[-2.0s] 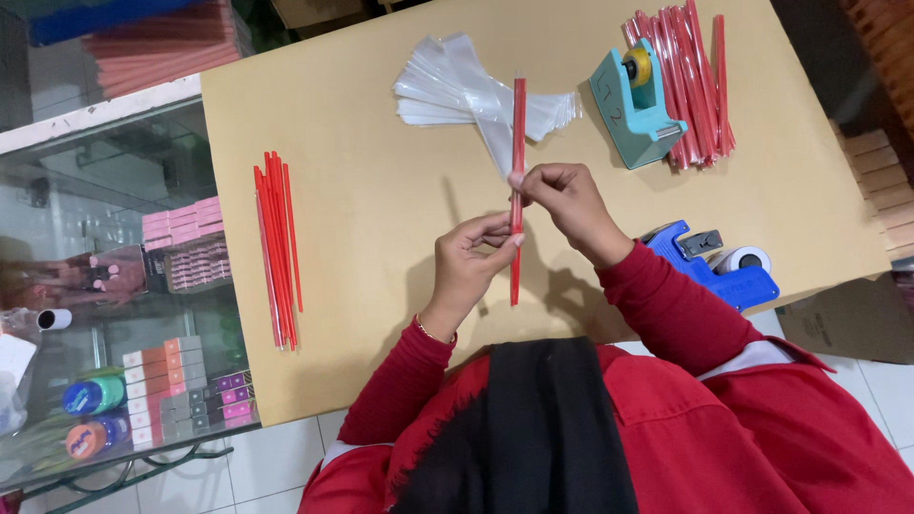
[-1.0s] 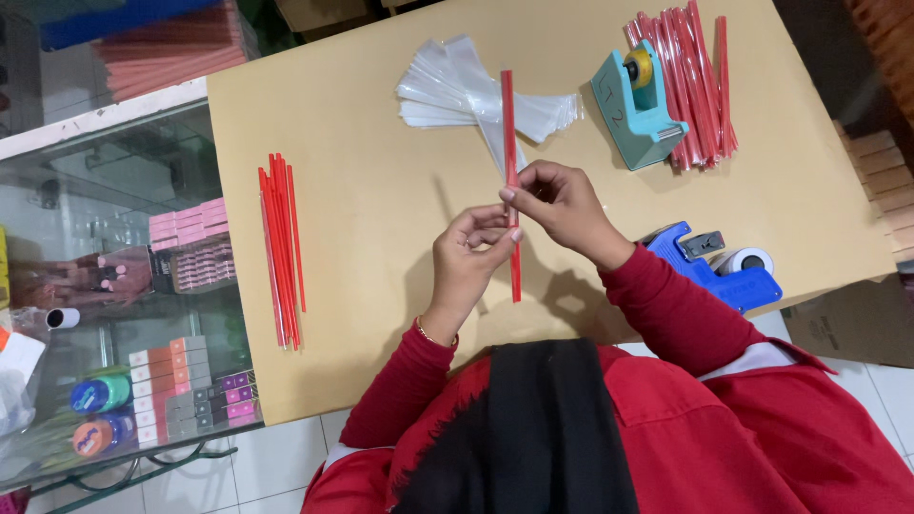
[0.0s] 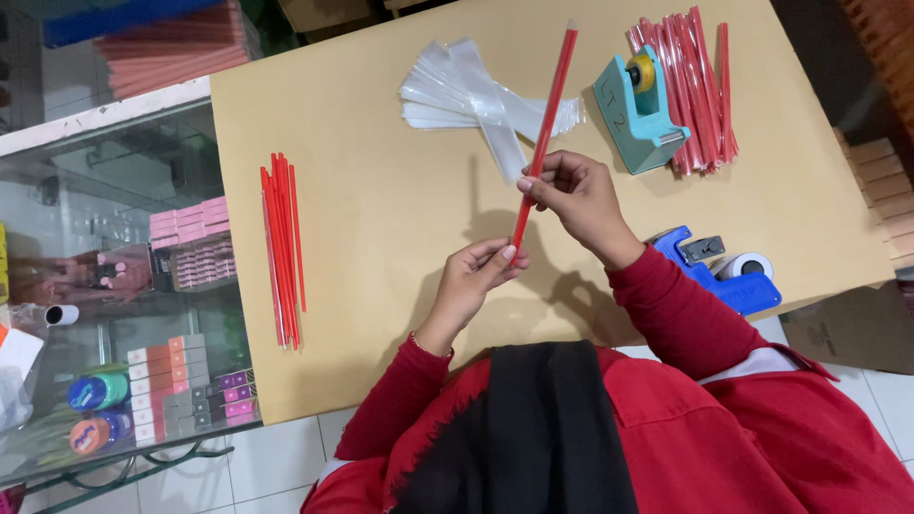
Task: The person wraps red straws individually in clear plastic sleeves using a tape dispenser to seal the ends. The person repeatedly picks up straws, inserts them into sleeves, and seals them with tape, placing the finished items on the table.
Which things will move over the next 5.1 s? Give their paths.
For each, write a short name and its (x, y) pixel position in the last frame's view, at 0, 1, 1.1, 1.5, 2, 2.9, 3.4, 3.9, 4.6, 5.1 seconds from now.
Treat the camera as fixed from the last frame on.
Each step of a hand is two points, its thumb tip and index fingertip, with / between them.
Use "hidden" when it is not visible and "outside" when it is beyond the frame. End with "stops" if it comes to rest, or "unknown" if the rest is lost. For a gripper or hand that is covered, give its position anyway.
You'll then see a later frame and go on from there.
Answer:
red straw in clear plastic sleeve: (543, 146) (530, 137) (530, 136) (533, 136) (498, 111) (492, 113) (496, 113) (508, 117) (519, 110) (508, 109)
left hand: (512, 248)/(518, 239) (507, 248)/(508, 237) (507, 249)/(508, 237) (508, 248)/(512, 238) (500, 232)/(502, 218) (500, 233)/(498, 217) (500, 235)/(499, 219) (501, 239)/(498, 224) (506, 241)/(506, 226) (516, 251)/(502, 216)
right hand: (520, 185)/(525, 174) (670, 127)/(678, 122) (668, 130)/(673, 127) (692, 151)/(684, 150) (607, 178)/(607, 174) (513, 218)/(518, 193) (508, 220)/(517, 196) (503, 212)/(503, 222) (497, 226)/(499, 217) (494, 231)/(496, 210)

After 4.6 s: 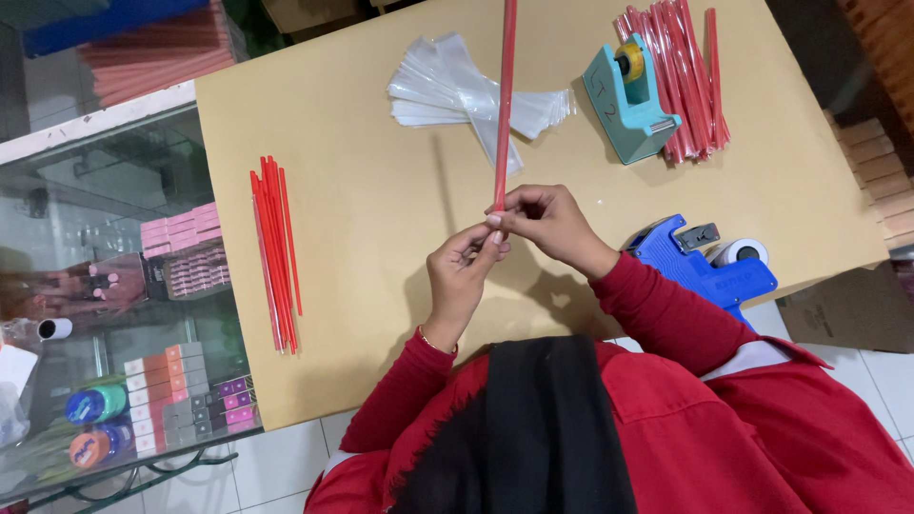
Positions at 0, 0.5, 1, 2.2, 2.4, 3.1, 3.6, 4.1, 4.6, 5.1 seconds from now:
red straw in clear plastic sleeve: (506, 103) (494, 102) (515, 117) (481, 215) (481, 221) (498, 228) (485, 217) (472, 210) (475, 208) (501, 224)
left hand: (498, 236)/(497, 221) (508, 246)/(493, 211) (487, 229)/(493, 227) (480, 208)/(479, 197) (482, 211)/(481, 204) (501, 225)/(496, 214) (487, 215)/(482, 209) (475, 206)/(469, 201) (476, 200)/(467, 196) (504, 210)/(495, 202)
right hand: (488, 221)/(490, 212) (485, 226)/(487, 205) (491, 244)/(500, 221) (486, 249)/(487, 250) (487, 258)/(489, 247) (496, 171)/(501, 165) (662, 106)/(665, 111) (676, 122)/(668, 129) (643, 155)/(653, 156) (519, 182)/(522, 179)

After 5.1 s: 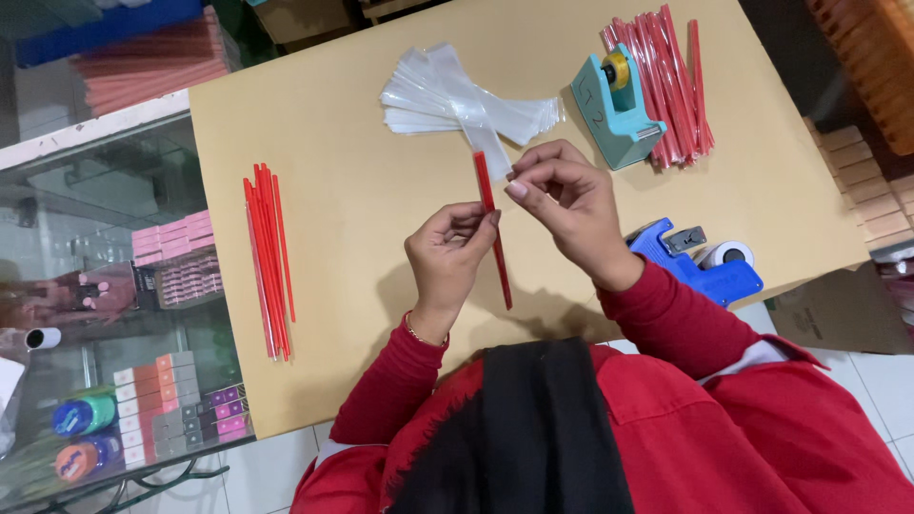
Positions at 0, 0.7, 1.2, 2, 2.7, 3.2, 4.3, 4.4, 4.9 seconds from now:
red straw in clear plastic sleeve: (493, 228) (492, 235) (491, 234) (501, 257) (493, 239) (493, 240) (489, 235) stops
left hand: (495, 214)/(487, 207) (494, 221)/(487, 213) (493, 225)/(486, 214) (506, 239)/(500, 223) (493, 226)/(485, 211) (494, 226)/(486, 207) (483, 222)/(474, 216) stops
right hand: (510, 187)/(512, 184) (489, 183)/(493, 185) (483, 186)/(497, 210) (486, 174)/(490, 190) (479, 205)/(475, 185) (467, 220)/(471, 187) (492, 212)/(498, 203) (491, 212)/(497, 203) (485, 213)/(489, 206)

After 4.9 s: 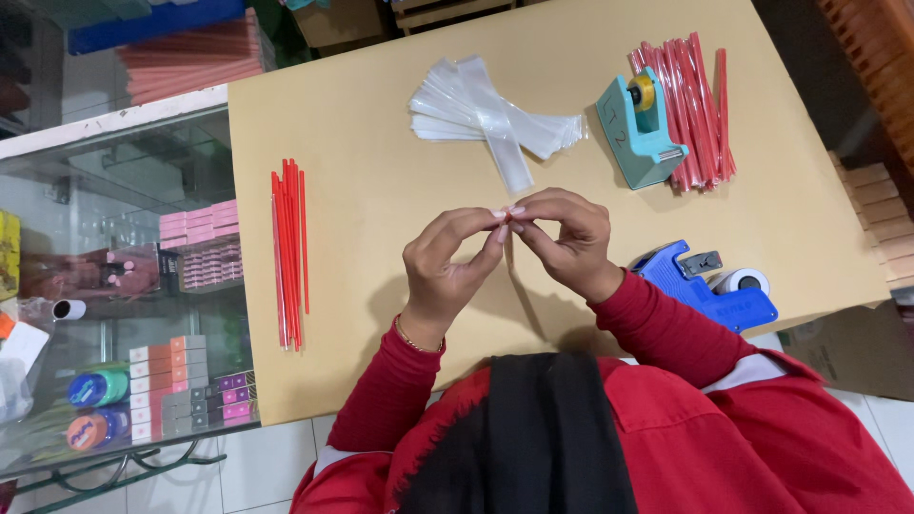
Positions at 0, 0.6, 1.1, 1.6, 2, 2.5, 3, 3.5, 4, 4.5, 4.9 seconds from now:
left hand: (506, 223)/(504, 217) (504, 216)/(499, 209) (517, 212)/(509, 203) (511, 208)/(504, 203) (513, 210)/(506, 205) (513, 212)/(506, 205) (512, 204)/(506, 196) (509, 209)/(506, 203) (514, 211)/(511, 205) (522, 214)/(519, 204) (520, 221)/(515, 211)
right hand: (509, 219)/(514, 212) (513, 210)/(517, 205) (517, 214)/(522, 205) (517, 212)/(523, 198) (515, 213)/(521, 202) (520, 207)/(521, 209) (540, 199)/(526, 204) (524, 199)/(525, 191) (523, 208)/(517, 198) (530, 209)/(526, 194) (530, 215)/(527, 200)

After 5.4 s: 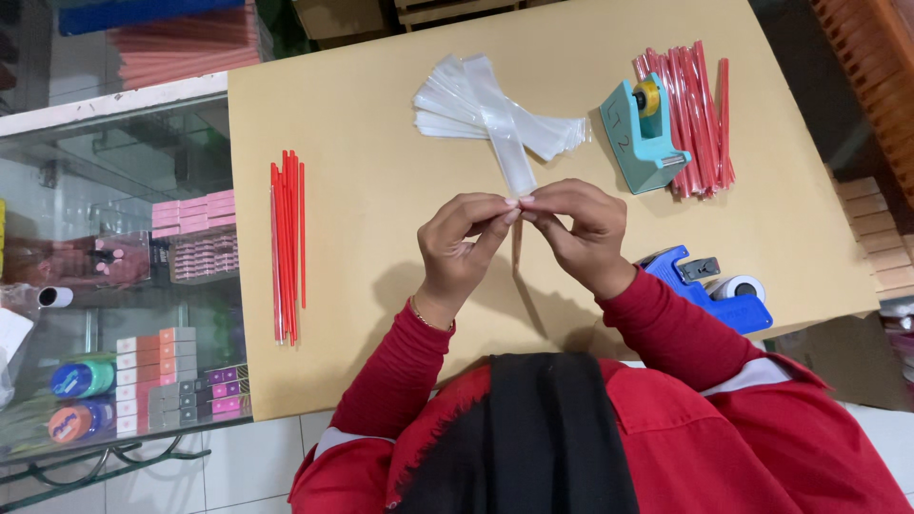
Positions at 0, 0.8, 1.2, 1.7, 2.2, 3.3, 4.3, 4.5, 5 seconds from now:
red straw in clear plastic sleeve: (517, 234) (524, 240) (527, 237) (514, 227) (511, 208) (512, 212) (526, 212) stops
left hand: (515, 210)/(513, 207) (525, 219)/(521, 207) (530, 214)/(526, 203) (502, 192)/(500, 192) (507, 177)/(511, 180) (518, 192)/(518, 194) (527, 202)/(534, 193) (523, 202)/(535, 193) (529, 214)/(529, 184)
right hand: (518, 209)/(523, 201) (543, 201)/(538, 220) (546, 199)/(541, 215) (679, 134)/(679, 130) (675, 151)/(680, 148) (583, 189)/(580, 182) (539, 201)/(551, 180) (536, 201)/(550, 183) (533, 198)/(544, 183)

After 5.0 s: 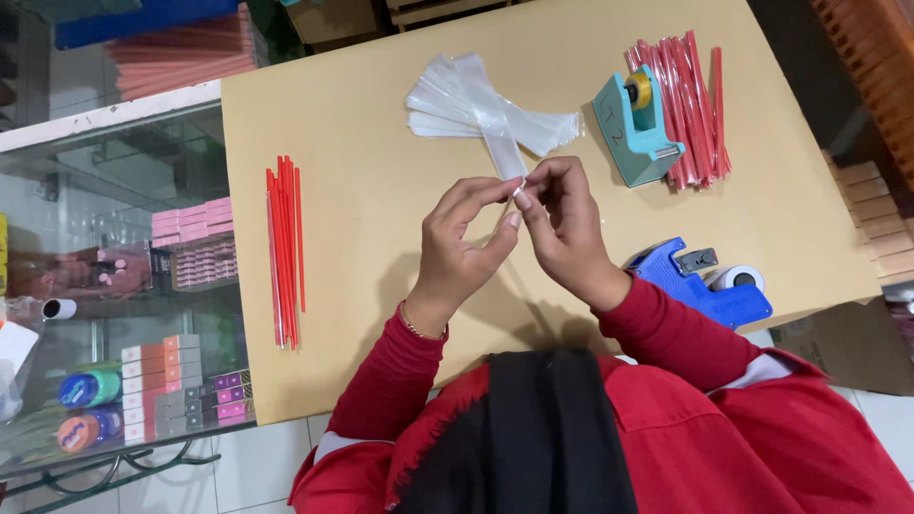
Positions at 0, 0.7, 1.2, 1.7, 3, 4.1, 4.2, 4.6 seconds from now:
red straw in clear plastic sleeve: (510, 204) (501, 208) (500, 214) (506, 204) (544, 192) (706, 117) hidden hidden
left hand: (518, 211)/(516, 182) (511, 212)/(494, 176) (500, 203)/(500, 185) (509, 212)/(501, 195) (490, 251)/(494, 229) (367, 256)/(355, 236) (346, 262)/(317, 241) (309, 267)/(275, 255)
right hand: (522, 195)/(533, 179) (503, 201)/(509, 183) (504, 216)/(510, 198) (511, 191)/(516, 185) (607, 126)/(592, 131) (712, 149)/(707, 131) (708, 145)/(702, 132) (639, 144)/(636, 128)

